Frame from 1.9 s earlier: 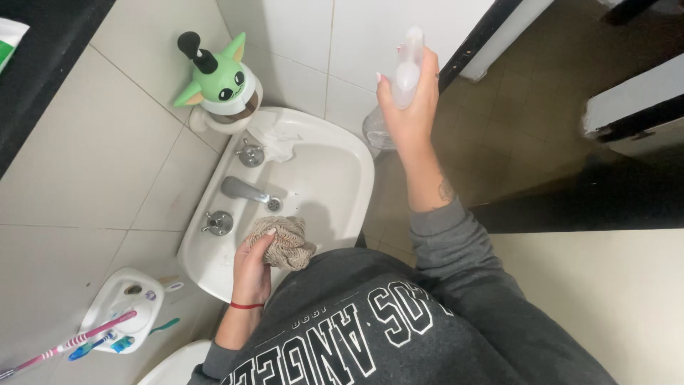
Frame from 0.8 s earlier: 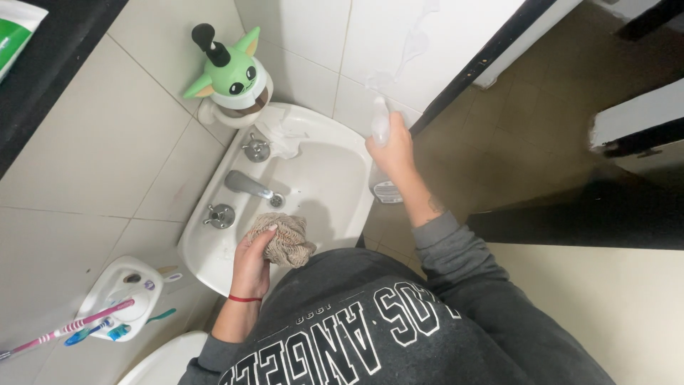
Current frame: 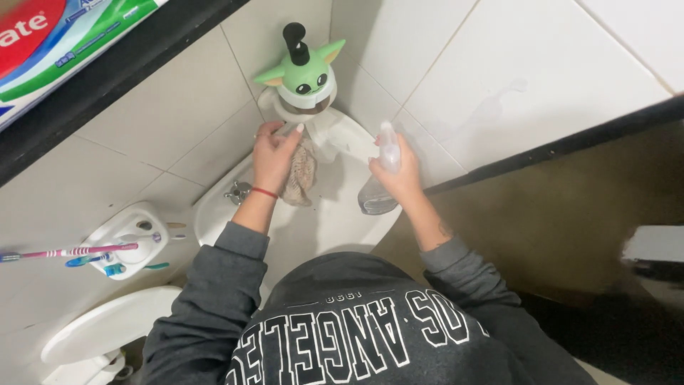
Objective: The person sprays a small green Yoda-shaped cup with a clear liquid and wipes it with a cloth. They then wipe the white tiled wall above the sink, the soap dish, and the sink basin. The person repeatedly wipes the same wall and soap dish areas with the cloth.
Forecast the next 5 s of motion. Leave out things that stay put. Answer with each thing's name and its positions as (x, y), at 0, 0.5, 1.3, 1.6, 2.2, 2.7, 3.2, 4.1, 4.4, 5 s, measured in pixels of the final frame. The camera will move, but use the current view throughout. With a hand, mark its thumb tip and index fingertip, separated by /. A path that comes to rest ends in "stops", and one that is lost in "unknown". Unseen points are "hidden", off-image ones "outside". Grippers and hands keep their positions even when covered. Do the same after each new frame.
green Yoda-shaped soap dispenser: (305, 78) (322, 53) (296, 102) (269, 178) (255, 220) (269, 224) (266, 225) (281, 217) (310, 197) (310, 197)
clear spray bottle: (383, 173) (361, 131) (352, 159) (341, 205) (335, 220) (338, 221) (331, 217) (337, 220) (361, 199) (420, 127)
beige knitted cloth: (299, 176) (308, 124) (286, 179) (276, 241) (265, 270) (281, 261) (281, 260) (285, 258) (286, 262) (294, 264)
left hand: (301, 129)/(283, 125) (319, 63)/(299, 67) (293, 125)/(267, 109) (273, 191)/(249, 179) (246, 236)/(244, 220) (270, 230)/(266, 219) (272, 233)/(265, 228) (287, 231)/(268, 223) (287, 238)/(273, 236) (303, 237)/(299, 237)
right hand: (371, 162)/(379, 143) (340, 105)/(345, 83) (331, 160)/(324, 103) (322, 217)/(300, 172) (315, 226)/(290, 184) (316, 232)/(286, 194) (307, 235)/(284, 200) (317, 232)/(307, 207) (337, 200)/(346, 171) (411, 106)/(425, 103)

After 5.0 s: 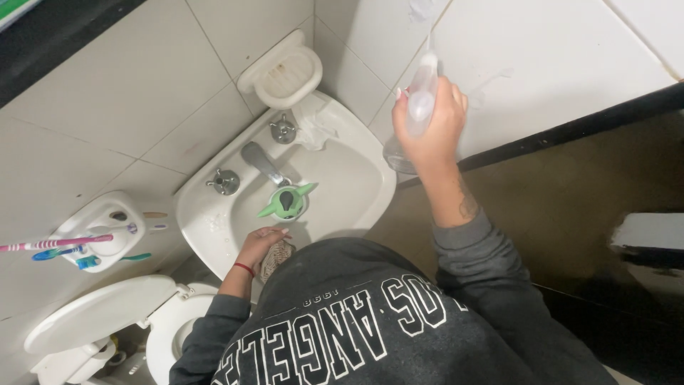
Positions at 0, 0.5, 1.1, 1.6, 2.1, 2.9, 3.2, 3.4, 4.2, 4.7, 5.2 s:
clear spray bottle: (411, 123) (391, 96) (356, 119) (360, 155) (367, 148) (333, 185) (313, 189) (304, 186) (306, 175) stops
beige knitted cloth: (277, 257) (291, 240) (295, 229) (293, 229) (292, 228) (290, 224) (291, 219) (293, 218) (516, 94) (417, 129) (534, 57)
left hand: (287, 230)/(283, 228) (304, 205)/(304, 211) (301, 199)/(300, 201) (299, 198)/(296, 197) (295, 196)/(293, 196) (290, 191)/(288, 192) (283, 188)/(282, 188) (286, 187)/(284, 186) (364, 186)/(367, 160) (358, 186)/(363, 178) (356, 185)/(359, 181)
right hand: (402, 98)/(418, 95) (379, 71)/(388, 65) (341, 109)/(335, 95) (333, 141)/(335, 128) (349, 129)/(350, 118) (318, 182)/(345, 157) (318, 194)/(326, 183) (319, 196)/(319, 190) (510, 141)/(499, 105) (414, 147)/(404, 136) (511, 74)/(506, 61)

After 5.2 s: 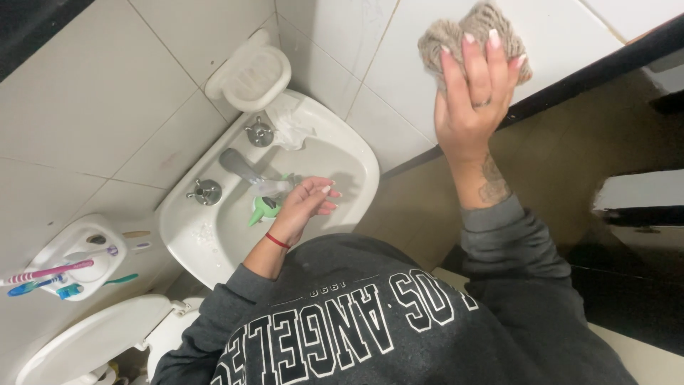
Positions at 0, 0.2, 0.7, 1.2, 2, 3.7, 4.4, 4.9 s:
beige knitted cloth: (472, 45) (409, 48) (377, 144) (362, 16) (339, 92) hidden outside (397, 63)
left hand: (327, 189)/(331, 185) (328, 192)/(332, 188) (323, 191)/(327, 186) (317, 194)/(323, 189) (314, 188)/(319, 184) (309, 202)/(316, 199) (317, 218)/(324, 217) (323, 222)/(331, 220)
right hand: (455, 63)/(446, 52) (394, 67)/(383, 53) (376, 155)/(373, 151) (347, 36)/(343, 28) (341, 114)/(337, 106) outside (432, 14)/outside (386, 79)/(379, 65)

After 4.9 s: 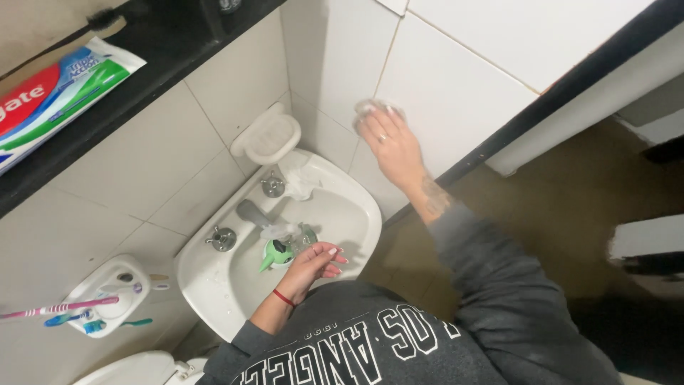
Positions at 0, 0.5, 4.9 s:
beige knitted cloth: (375, 115) (485, 24) hidden
left hand: (333, 250)/(340, 251) (345, 244)/(352, 246) outside
right hand: (369, 127)/(362, 118) (457, 59)/(469, 20) outside

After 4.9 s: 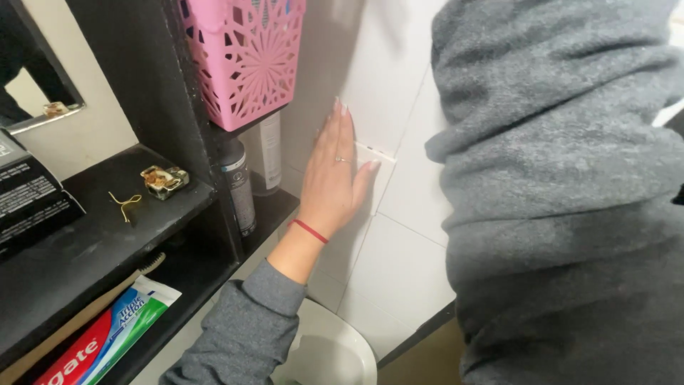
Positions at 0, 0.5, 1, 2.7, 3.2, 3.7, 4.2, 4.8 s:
beige knitted cloth: hidden hidden hidden hidden (451, 198) (465, 177) (406, 213) (362, 222)
left hand: (375, 162)/(348, 112) (377, 175)/(347, 125) (354, 241)/(332, 197) (350, 299)/(331, 258) (352, 303)/(333, 261) (357, 308)/(341, 266) (360, 311)/(341, 271) (357, 312)/(339, 272)

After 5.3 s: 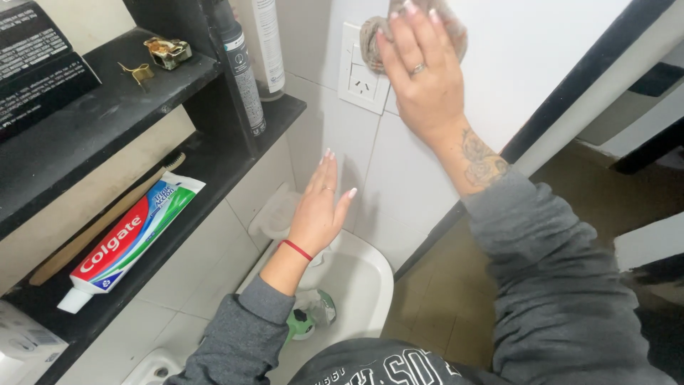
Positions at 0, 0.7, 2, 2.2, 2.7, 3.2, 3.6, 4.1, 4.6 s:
beige knitted cloth: (411, 37) (393, 54) (299, 81) (304, 128) (316, 125) (324, 144) (395, 158) (423, 155) (469, 73)
left hand: (350, 192)/(333, 158) (351, 194)/(333, 159) (309, 214)/(290, 184) (299, 213)/(278, 185) (295, 212)/(276, 184) (300, 214)/(281, 185) (316, 215)/(299, 183) (335, 210)/(318, 180) (330, 217)/(313, 188)
right hand: (402, 52)/(382, 37) (381, 81)/(364, 60) (292, 116)/(283, 103) (291, 146)/(285, 141) (311, 144)/(307, 137) (320, 164)/(315, 154) (388, 174)/(381, 165) (428, 177)/(404, 161) (467, 96)/(445, 74)

